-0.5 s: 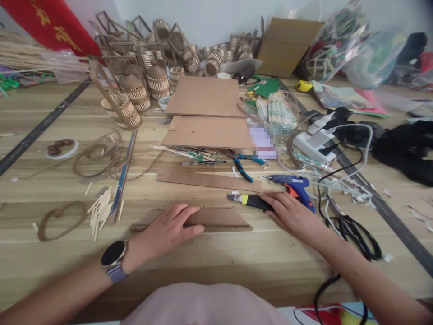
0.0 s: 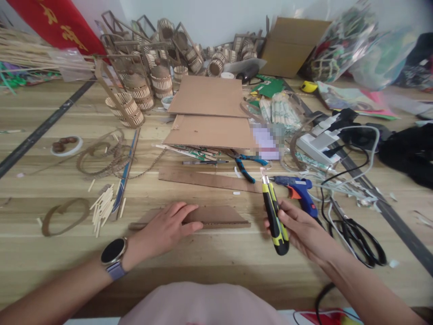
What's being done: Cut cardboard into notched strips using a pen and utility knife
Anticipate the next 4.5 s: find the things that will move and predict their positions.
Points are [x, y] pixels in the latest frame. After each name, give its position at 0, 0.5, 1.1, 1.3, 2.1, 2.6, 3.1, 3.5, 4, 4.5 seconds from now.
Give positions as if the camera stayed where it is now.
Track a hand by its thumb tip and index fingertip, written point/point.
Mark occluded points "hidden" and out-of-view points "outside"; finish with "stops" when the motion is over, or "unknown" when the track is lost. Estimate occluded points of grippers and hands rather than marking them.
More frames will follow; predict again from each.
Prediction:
yellow and black utility knife: [274, 215] [274, 223] [270, 227] [269, 224] [264, 217] [262, 218] [261, 222] [259, 227] [256, 215] [256, 217]
wide cardboard piece with printed mark: [202, 215] [202, 215] [194, 218] [192, 219] hidden hidden hidden hidden [192, 227] [183, 235]
narrow cardboard strip: [202, 226] [202, 226] hidden hidden hidden hidden hidden hidden [229, 207] [230, 206]
left hand: [182, 223]/[199, 223] [183, 223]/[199, 223] [223, 256]/[238, 231] [221, 249]/[235, 225] [220, 236]/[232, 212] [220, 233]/[232, 211] [221, 233]/[232, 211] [221, 232]/[231, 210] [209, 230]/[222, 213] [209, 223]/[223, 207]
right hand: [275, 209]/[266, 208] [271, 217]/[279, 230] [274, 233]/[263, 217] [273, 231]/[260, 216] [268, 223]/[255, 206] [268, 224]/[255, 207] [267, 231]/[258, 213] [263, 235]/[255, 215] [261, 221]/[250, 206] [262, 224]/[252, 209]

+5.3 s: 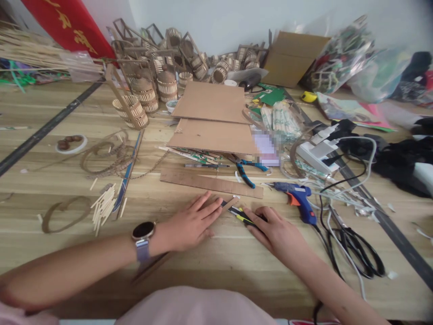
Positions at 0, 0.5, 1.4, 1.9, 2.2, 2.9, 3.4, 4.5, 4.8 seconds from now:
yellow and black utility knife: [249, 219] [249, 219] [245, 233] [241, 235] [239, 233] [232, 240] [225, 242] [225, 243] [232, 210]
wide cardboard piece with printed mark: [166, 252] [183, 234] [182, 234] [181, 234] [181, 234] [178, 236] [177, 234] [183, 224] [199, 195]
narrow cardboard strip: [186, 240] [188, 239] [187, 240] [186, 240] [186, 238] [184, 241] [185, 240] [197, 232] [202, 205]
left hand: [213, 231]/[225, 207] [208, 240]/[238, 205] [208, 237]/[237, 205] [208, 236]/[234, 205] [199, 243]/[226, 213] [194, 248]/[227, 213] [190, 246]/[227, 212] [221, 214]/[216, 202] [228, 187]/[220, 179]
right hand: [251, 224]/[241, 210] [252, 225]/[243, 210] [250, 239]/[243, 220] [246, 241]/[240, 225] [244, 239]/[238, 222] [240, 246]/[232, 228] [236, 250]/[225, 234] [234, 252]/[224, 231] [237, 217]/[231, 202]

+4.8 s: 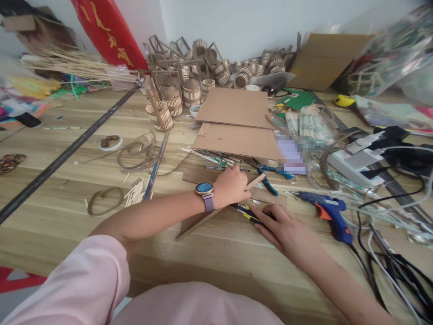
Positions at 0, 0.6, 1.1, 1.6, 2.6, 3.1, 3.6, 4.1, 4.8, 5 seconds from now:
yellow and black utility knife: [252, 216] [250, 216] [249, 217] [247, 223] [240, 227] [237, 230] [228, 230] [229, 240] [222, 239] [220, 244]
left hand: [248, 192]/[240, 183] [217, 221]/[240, 199] [207, 224]/[240, 198] [208, 224]/[240, 199] [208, 227]/[237, 205] [198, 235]/[234, 207] [197, 234]/[234, 206] [184, 244]/[230, 210] stops
right hand: [258, 224]/[251, 208] [257, 222]/[249, 207] [255, 223]/[249, 209] [251, 226]/[247, 213] [246, 232]/[239, 218] [245, 234]/[238, 221] [243, 239]/[231, 224] [244, 248]/[232, 231] [237, 246]/[223, 231] [237, 250]/[222, 234]

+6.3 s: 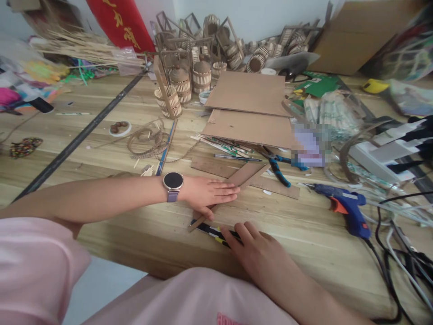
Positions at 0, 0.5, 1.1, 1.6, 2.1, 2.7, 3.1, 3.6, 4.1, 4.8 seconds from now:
yellow and black utility knife: [219, 236] [215, 236] [249, 251] [308, 239] [299, 233] [293, 204] [302, 219] stops
wide cardboard piece with printed mark: [229, 185] [227, 185] [227, 184] [229, 177] [230, 176] [225, 175] stops
narrow cardboard strip: [225, 200] [224, 201] [225, 198] [228, 186] [229, 186] [225, 201] [254, 198] [220, 149] [207, 153] [207, 138]
left hand: [215, 222]/[237, 200] [215, 222]/[238, 201] [214, 221]/[238, 200] [214, 196]/[224, 187] [218, 188]/[217, 192] [236, 193]/[228, 198] [237, 209]/[233, 222] [228, 180]/[228, 182] [228, 181]/[221, 185] [228, 190]/[219, 190]
right hand: [236, 240]/[223, 228] [234, 242]/[220, 231] [260, 255]/[248, 245] [299, 216]/[291, 235] [288, 214]/[288, 229] [278, 200]/[278, 195] [273, 181]/[265, 186] [243, 187]/[246, 189] [231, 203]/[228, 207] [229, 203]/[227, 209]

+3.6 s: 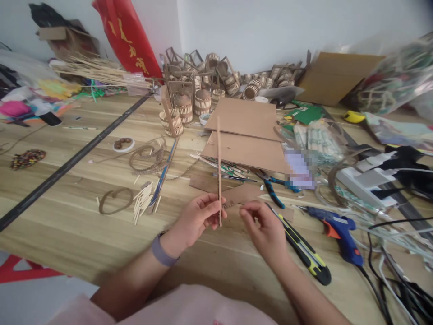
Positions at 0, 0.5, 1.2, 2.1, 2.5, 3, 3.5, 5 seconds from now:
narrow cardboard strip: [219, 172] [207, 174] [207, 160] [247, 173] [252, 179] [244, 181] [223, 180] [231, 182]
left hand: [226, 203]/[225, 203] [226, 203]/[219, 205] [226, 211]/[217, 211] [226, 221]/[231, 224] [219, 221]/[224, 227] [223, 222]/[227, 227] [228, 230]/[227, 230] [222, 229]/[223, 241]
right hand: [240, 209]/[243, 210] [228, 225]/[225, 228] [226, 225]/[224, 230] [232, 222]/[230, 227] [231, 223]/[229, 230] [230, 228]/[230, 225] [235, 229]/[230, 231] [238, 230]/[237, 238]

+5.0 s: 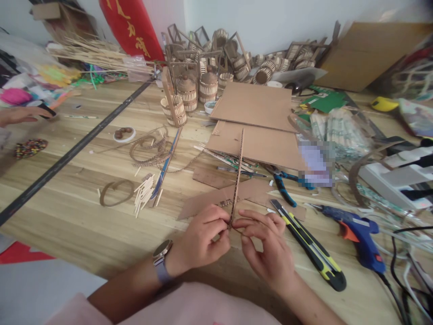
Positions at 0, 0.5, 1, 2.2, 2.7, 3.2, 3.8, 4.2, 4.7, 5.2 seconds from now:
narrow cardboard strip: [237, 178] [236, 180] [245, 179] [243, 182] [244, 181] [247, 182] [248, 182] [241, 183] [244, 184] [235, 183]
right hand: [244, 230]/[243, 240] [244, 235]/[242, 244] [240, 231]/[236, 236] [254, 226]/[253, 233] [248, 233]/[241, 237] [244, 228]/[245, 239] [238, 234]/[243, 236] [242, 230]/[240, 238] [249, 226]/[257, 244] [244, 229]/[240, 235]

